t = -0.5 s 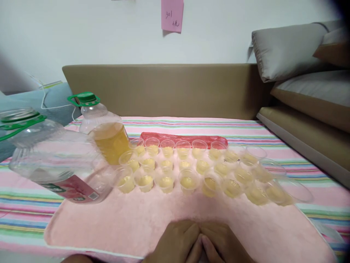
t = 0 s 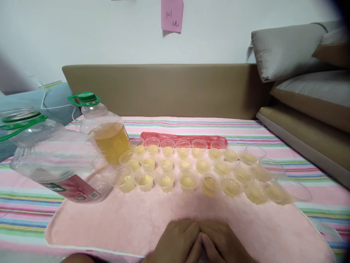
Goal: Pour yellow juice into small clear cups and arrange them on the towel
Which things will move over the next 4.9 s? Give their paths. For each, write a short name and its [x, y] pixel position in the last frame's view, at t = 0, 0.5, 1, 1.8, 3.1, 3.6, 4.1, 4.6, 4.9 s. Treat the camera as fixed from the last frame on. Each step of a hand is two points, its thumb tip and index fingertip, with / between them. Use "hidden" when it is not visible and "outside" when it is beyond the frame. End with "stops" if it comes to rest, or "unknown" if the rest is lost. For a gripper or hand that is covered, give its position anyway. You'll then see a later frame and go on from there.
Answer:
left hand: [206, 241]/[200, 248] [202, 233]/[193, 248] [132, 191]/[143, 213] [149, 178]/[152, 211] [159, 181]/[162, 214] [185, 209]/[165, 169] [175, 196]/[154, 170] stops
right hand: [199, 237]/[201, 252] [214, 239]/[213, 258] [303, 186]/[260, 221] [234, 188]/[230, 227] [242, 187]/[240, 228] [213, 215]/[212, 178] [219, 202]/[241, 173] [220, 201]/[236, 173] [221, 201]/[238, 173]

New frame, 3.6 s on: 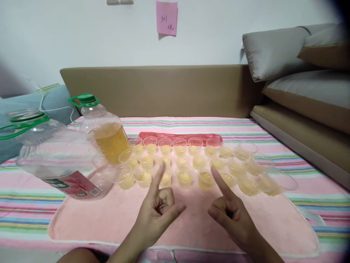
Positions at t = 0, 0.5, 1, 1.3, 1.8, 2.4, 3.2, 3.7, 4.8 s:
left hand: [180, 199]/[162, 165] [172, 189]/[152, 166] [172, 190]/[153, 167] [171, 190]/[152, 167] [172, 190]/[154, 167] [172, 191]/[154, 166] [172, 191]/[153, 168] stops
right hand: [206, 204]/[206, 172] [213, 193]/[233, 167] [213, 193]/[228, 166] [214, 192]/[230, 166] [216, 192]/[230, 166] [216, 192]/[232, 165] stops

